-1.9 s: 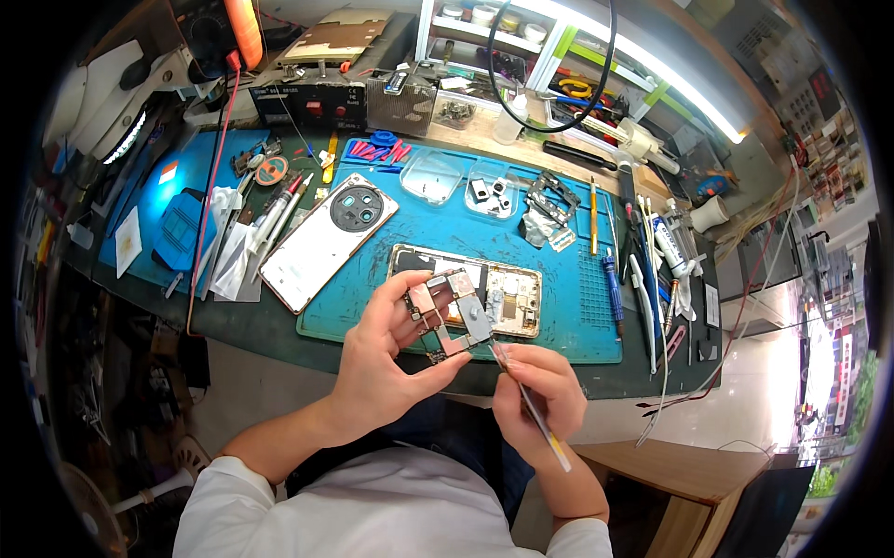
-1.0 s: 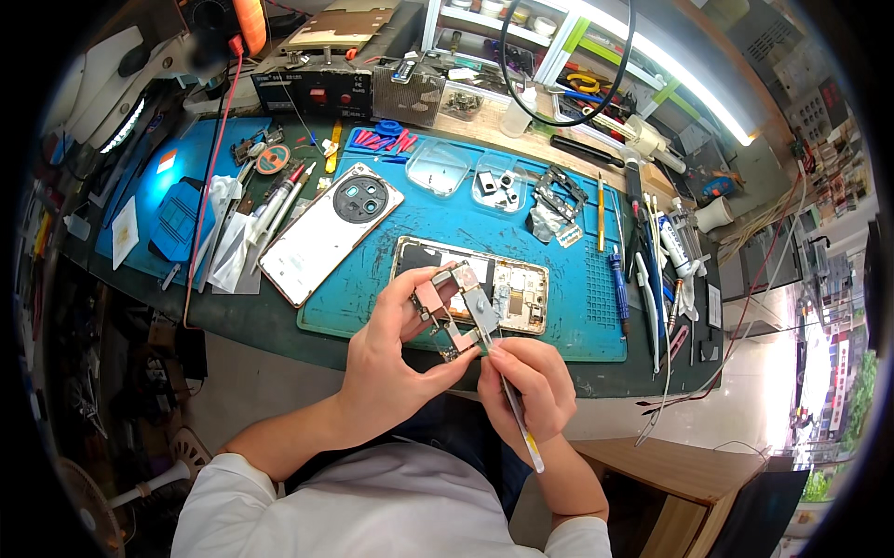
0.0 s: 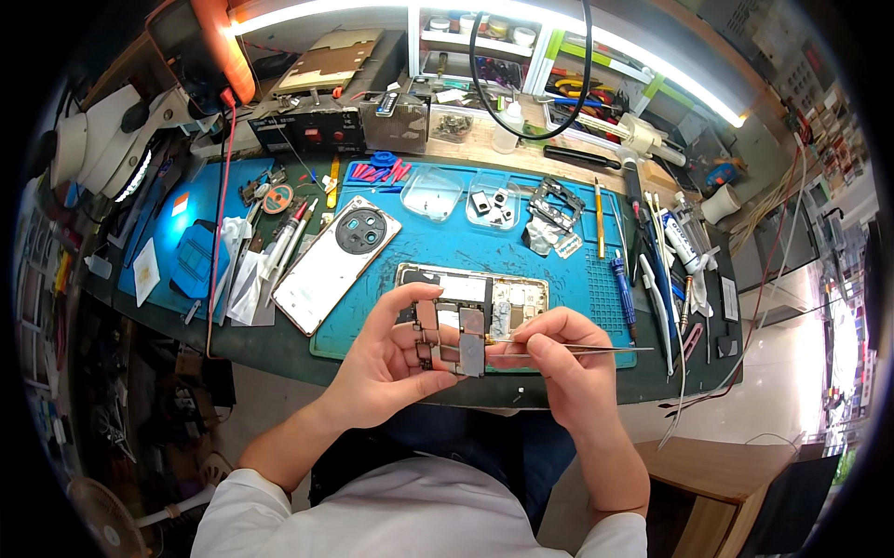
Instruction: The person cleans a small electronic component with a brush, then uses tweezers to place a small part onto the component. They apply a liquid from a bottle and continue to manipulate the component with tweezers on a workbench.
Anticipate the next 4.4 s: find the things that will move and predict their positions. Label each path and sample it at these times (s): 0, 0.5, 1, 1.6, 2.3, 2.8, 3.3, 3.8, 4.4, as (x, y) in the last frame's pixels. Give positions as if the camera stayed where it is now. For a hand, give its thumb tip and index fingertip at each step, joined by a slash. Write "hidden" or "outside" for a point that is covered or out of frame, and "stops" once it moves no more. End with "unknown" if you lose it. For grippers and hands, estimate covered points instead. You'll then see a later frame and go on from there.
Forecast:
metal tweezers with yellow band: (573, 350) (574, 350) (572, 351) (569, 349) (557, 340) (563, 344) (556, 345) (564, 349) (565, 349)
right hand: (532, 341)/(517, 336) (526, 343)/(515, 342) (525, 346)/(511, 337) (520, 343)/(504, 335) stops

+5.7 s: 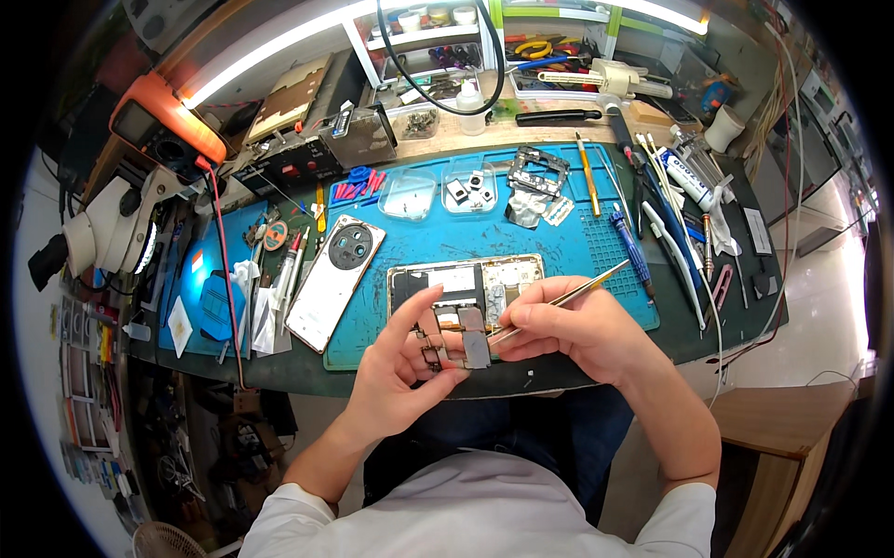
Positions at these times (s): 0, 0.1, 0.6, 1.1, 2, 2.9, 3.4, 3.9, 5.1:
phone motherboard: (453, 338) (446, 331) (437, 328) (437, 326) (439, 320) (440, 321) (437, 313) (434, 315) (419, 305)
metal tweezers with yellow band: (559, 301) (558, 304) (555, 366) (553, 370) (537, 399) (515, 414) (549, 374) (554, 358) (573, 359)
small grey metal shield cover: (476, 349) (468, 343) (451, 342) (453, 337) (458, 328) (460, 333) (464, 320) (462, 320) (533, 283)
left hand: (455, 376)/(432, 283) (451, 374)/(424, 276) (435, 376)/(434, 280) (437, 371)/(435, 281) (443, 365)/(434, 282) (450, 370)/(435, 277) (454, 362)/(418, 270) (458, 359)/(406, 273) (444, 349)/(388, 264)
right hand: (517, 314)/(502, 322) (516, 311)/(500, 315) (489, 369)/(480, 349) (487, 373)/(480, 350) (484, 373)/(477, 360) (478, 379)/(472, 363) (496, 371)/(507, 343) (510, 350)/(497, 338) (536, 317)/(540, 298)

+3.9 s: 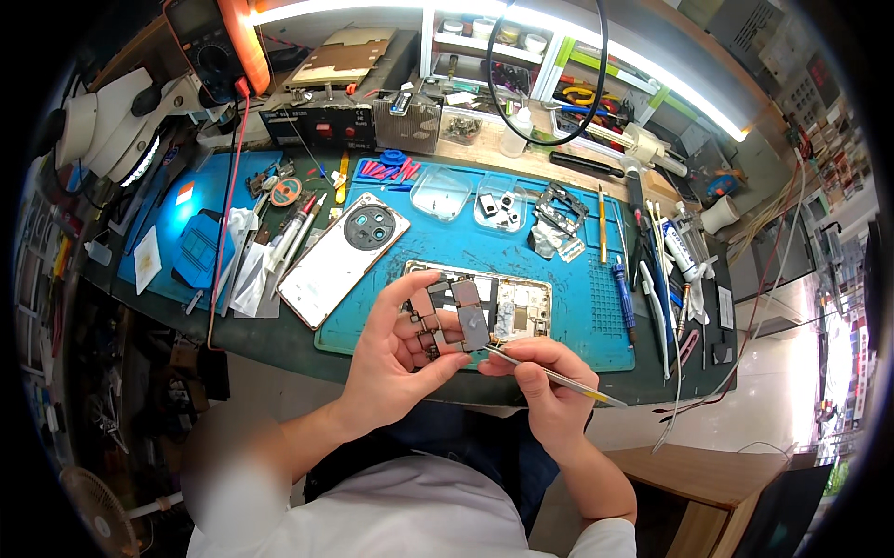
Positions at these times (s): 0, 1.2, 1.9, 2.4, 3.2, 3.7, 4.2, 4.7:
phone motherboard: (447, 317) (431, 303) (396, 298) (397, 300) (401, 301) (417, 329) (427, 297) (381, 243)
metal tweezers with yellow band: (556, 378) (568, 382) (594, 276) (609, 246) (606, 254) (619, 259) (636, 293) (639, 306)
small grey metal shield cover: (474, 328) (546, 308) (558, 245) (549, 226) (546, 220) (544, 231) (563, 256) (567, 266)
left hand: (458, 364)/(430, 270) (447, 352)/(409, 255) (413, 346)/(379, 257) (414, 349)/(378, 258) (417, 352)/(385, 259) (425, 376)/(410, 285) (421, 339)/(416, 249) (334, 243)/(402, 238)
right hand: (518, 365)/(505, 351) (540, 339)/(551, 323) (564, 267)/(567, 250) (580, 237)/(570, 240) (565, 247)/(568, 232) (581, 239)/(569, 244) (598, 272)/(586, 270) (602, 285)/(589, 283)

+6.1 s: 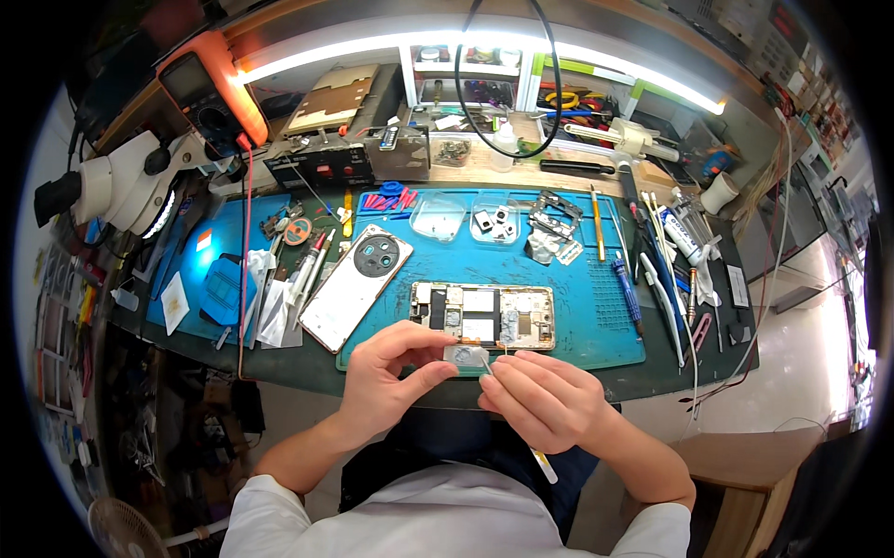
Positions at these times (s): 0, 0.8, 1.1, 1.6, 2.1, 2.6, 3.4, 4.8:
metal tweezers with yellow band: (520, 423) (602, 336) stops
small grey metal shield cover: (467, 357) (449, 338) (449, 339) (472, 362) (467, 366) stops
black-handled scraper knife: hidden (663, 310) (660, 310) (649, 374) (544, 406) (537, 414) (529, 418) (533, 413)
left hand: (452, 372)/(452, 340) (439, 352)/(434, 322) (440, 354)/(435, 325) (456, 374)/(459, 345) (454, 378)/(455, 350) stops
right hand: (486, 396)/(496, 379) (665, 306)/(665, 287) (656, 312)/(666, 314) (660, 366)/(645, 345) (523, 415)/(523, 389) (517, 424)/(511, 396) (508, 426)/(500, 398) (512, 421)/(507, 394)

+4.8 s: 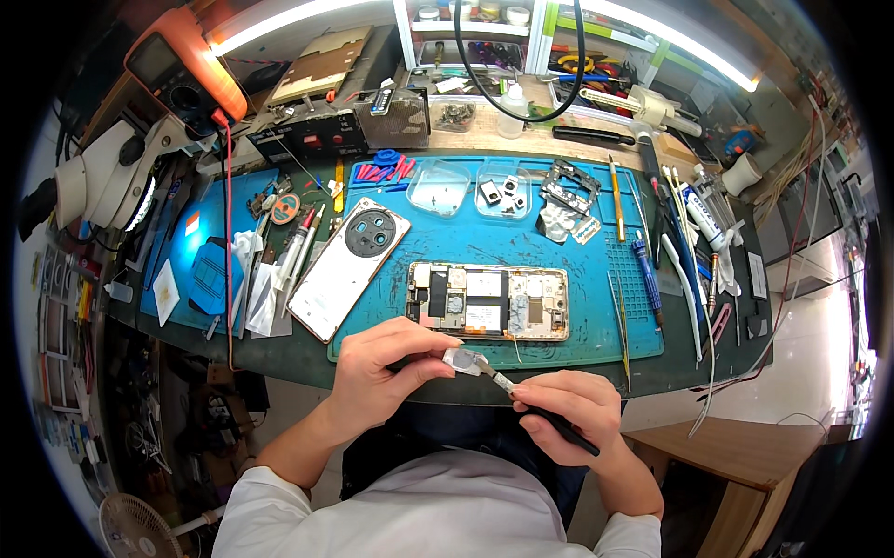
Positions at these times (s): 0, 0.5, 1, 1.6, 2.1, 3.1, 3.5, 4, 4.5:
small grey metal shield cover: (465, 361) (466, 368) (468, 361) (492, 373) (506, 397) (473, 347) stops
black-handled scraper knife: (542, 410) (536, 413) (560, 392) (550, 382) (558, 396) (521, 414) stops
left hand: (452, 373)/(454, 343) (453, 377)/(458, 347) (454, 375)/(453, 343) (463, 398)/(458, 345) (484, 400)/(502, 391) (457, 363)/(455, 335) (458, 365)/(455, 336) (455, 363)/(454, 335) (449, 362)/(450, 333)
right hand: (518, 418)/(514, 391) (511, 421)/(505, 392) (516, 386)/(523, 354) (507, 379)/(517, 362) (544, 399)/(520, 396) (501, 408)/(503, 391) (507, 403)/(502, 388) (509, 402)/(500, 391) (515, 403)/(506, 391)

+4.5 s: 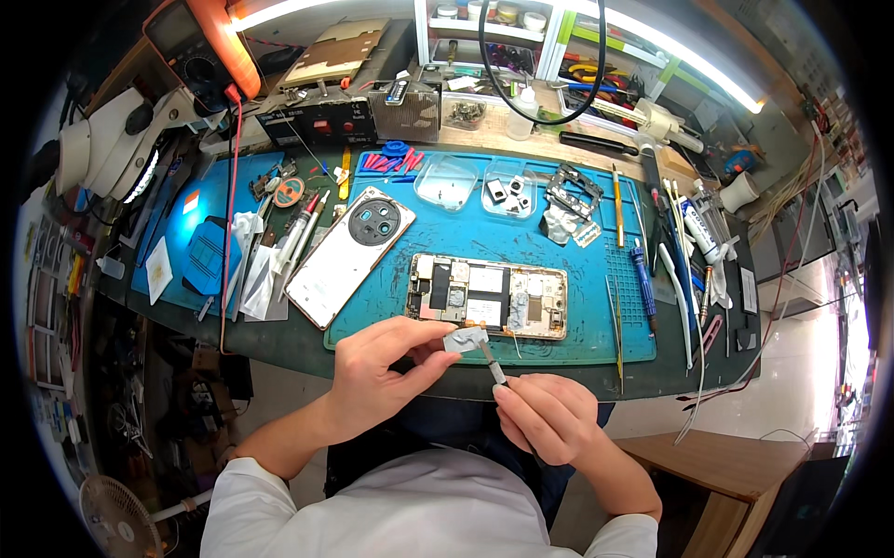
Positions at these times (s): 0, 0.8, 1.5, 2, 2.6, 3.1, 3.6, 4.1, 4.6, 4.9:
small grey metal shield cover: (465, 339) (468, 347) (500, 332) (552, 158) (535, 158) (507, 159) (498, 183) (536, 156) stops
black-handled scraper knife: (513, 405) (560, 373) (565, 345) (590, 167) (576, 165) (567, 169) (559, 195) (577, 162) (583, 163) (579, 169)
left hand: (446, 356)/(449, 326) (450, 360)/(452, 330) (462, 376)/(459, 321) (464, 376)/(457, 324) (465, 377)/(460, 331) stops
right hand: (509, 399)/(502, 387) (515, 380)/(527, 344) (521, 347)/(527, 321) (556, 167)/(569, 147) (542, 170)/(558, 157) (517, 173)/(529, 146) (510, 199)/(517, 168) (544, 164)/(554, 143) (552, 163)/(566, 143) (548, 169)/(564, 159)

